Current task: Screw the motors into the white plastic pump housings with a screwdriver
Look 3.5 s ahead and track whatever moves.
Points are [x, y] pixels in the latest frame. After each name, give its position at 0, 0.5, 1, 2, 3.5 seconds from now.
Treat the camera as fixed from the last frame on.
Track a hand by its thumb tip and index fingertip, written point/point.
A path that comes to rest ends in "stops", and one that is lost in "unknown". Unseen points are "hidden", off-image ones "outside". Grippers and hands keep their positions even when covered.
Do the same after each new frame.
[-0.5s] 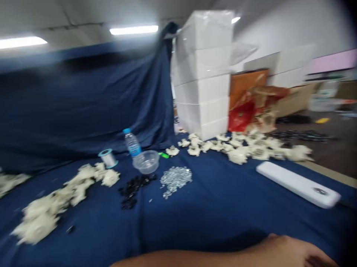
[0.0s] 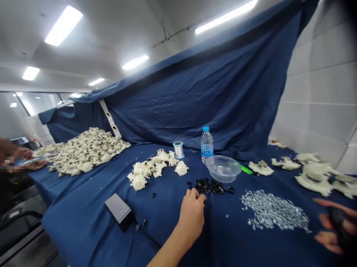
white pump housing with motor: [181, 168] [181, 168] [181, 168] [182, 169] outside
left hand: [210, 204]/[206, 197] [194, 200]/[191, 196] [188, 205]/[188, 202] [183, 168]/[181, 165] outside

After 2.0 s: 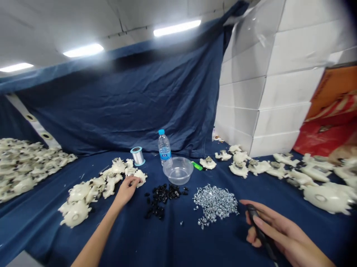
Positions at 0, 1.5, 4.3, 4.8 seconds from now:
black-handled screwdriver: [267, 241] outside outside hidden
white pump housing with motor: [139, 178] outside outside outside
left hand: [141, 177]/[139, 173] outside unknown
right hand: [249, 212]/[239, 202] outside/[225, 261] outside/[238, 263] [239, 220]/[239, 213]

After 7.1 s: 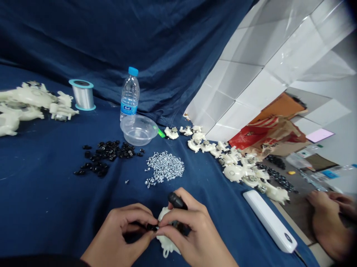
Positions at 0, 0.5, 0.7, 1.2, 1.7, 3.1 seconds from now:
black-handled screwdriver: [180, 208] [180, 208] [194, 200] [225, 173] [219, 204] [196, 215]
right hand: [158, 226]/[158, 230] [156, 228]/[158, 229] [170, 213]/[170, 212] [209, 167]/[200, 158] [236, 203]/[248, 180] [212, 212]/[225, 202]

